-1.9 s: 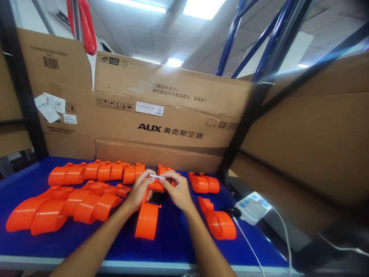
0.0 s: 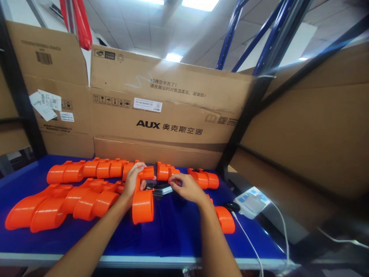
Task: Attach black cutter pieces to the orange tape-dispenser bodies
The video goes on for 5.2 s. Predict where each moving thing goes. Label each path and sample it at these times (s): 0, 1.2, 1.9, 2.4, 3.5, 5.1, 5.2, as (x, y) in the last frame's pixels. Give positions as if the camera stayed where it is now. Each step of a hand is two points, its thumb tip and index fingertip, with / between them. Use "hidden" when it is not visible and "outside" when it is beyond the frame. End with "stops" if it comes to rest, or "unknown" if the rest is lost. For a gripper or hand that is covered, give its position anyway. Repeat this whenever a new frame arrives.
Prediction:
orange tape-dispenser body: (143, 202) (188, 173) (185, 177) stops
orange tape-dispenser body: (200, 179) hidden hidden (199, 176) (177, 156) (154, 197) (154, 197)
black cutter piece: hidden hidden hidden hidden (173, 136) (157, 165) (157, 165)
left hand: (143, 166)/(144, 166) (142, 164)/(146, 164) (145, 166)/(149, 169) (147, 167)/(149, 169) (149, 167)/(148, 160) (154, 170)/(153, 163) (154, 170)/(153, 163)
right hand: (173, 183)/(169, 183) (185, 167)/(193, 164) (197, 167)/(200, 161) (195, 173)/(196, 171) (181, 168)/(188, 167) (163, 178)/(161, 176) (163, 178)/(160, 176)

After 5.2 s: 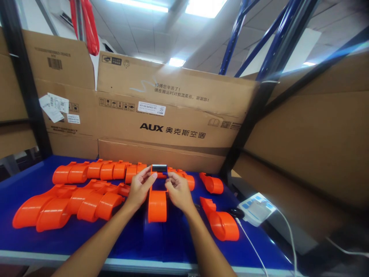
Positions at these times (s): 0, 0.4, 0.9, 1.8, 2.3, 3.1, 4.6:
orange tape-dispenser body: (157, 200) (155, 196) (152, 196) (145, 197) (160, 205) (155, 206) (154, 210)
black cutter piece: (160, 168) (157, 164) (155, 165) (153, 166) (154, 173) stops
right hand: (166, 181)/(163, 179) (164, 179)/(163, 175) (169, 182)/(168, 183) (164, 183)/(167, 182) (163, 178)/(160, 167) (164, 182)/(160, 168) (164, 183)/(161, 177)

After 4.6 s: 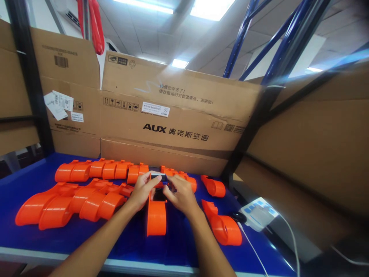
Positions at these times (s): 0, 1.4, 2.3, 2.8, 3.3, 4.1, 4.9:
orange tape-dispenser body: (156, 212) (150, 211) (153, 211) (150, 208) (151, 208) (154, 214) (147, 204)
black cutter piece: (157, 176) (156, 175) (159, 177) (173, 174) (167, 189) hidden hidden
silver cutter blade: hidden hidden hidden (154, 171) (154, 172) (161, 177) (182, 171)
left hand: (162, 176)/(163, 175) (158, 174)/(159, 175) (161, 175)/(162, 175) (155, 170)/(156, 173) (156, 171)/(156, 173) (162, 177)/(161, 176) (152, 169)/(150, 172)
right hand: (167, 185)/(163, 178) (184, 193)/(183, 195) (168, 182)/(164, 175) (178, 177)/(177, 173) (176, 187)/(172, 186) (168, 179)/(166, 177) (187, 171)/(187, 172)

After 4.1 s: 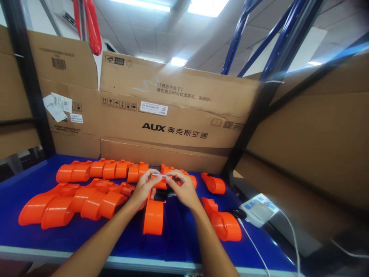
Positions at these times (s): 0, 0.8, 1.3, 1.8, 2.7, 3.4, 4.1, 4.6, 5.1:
orange tape-dispenser body: (154, 212) (147, 203) (142, 199) (151, 189) (204, 171) (200, 184) stops
orange tape-dispenser body: (215, 185) (215, 185) (215, 185) (215, 185) (215, 185) (212, 181) (209, 179) (209, 161) (166, 174)
silver cutter blade: (160, 175) (181, 169) hidden hidden hidden hidden hidden hidden hidden
left hand: (162, 175)/(161, 174) (151, 168)/(149, 171) (145, 164)/(149, 172) (136, 161)/(137, 166) (151, 167)/(145, 163) (154, 169)/(149, 164) (155, 170)/(151, 166) (156, 171)/(154, 168) (150, 165)/(154, 163)
right hand: (167, 177)/(166, 175) (186, 169)/(186, 170) (159, 186)/(158, 186) (168, 182)/(165, 175) (201, 169)/(210, 168) (205, 169)/(212, 168) (209, 179)/(218, 174) (212, 167)/(214, 169) (177, 181)/(183, 179)

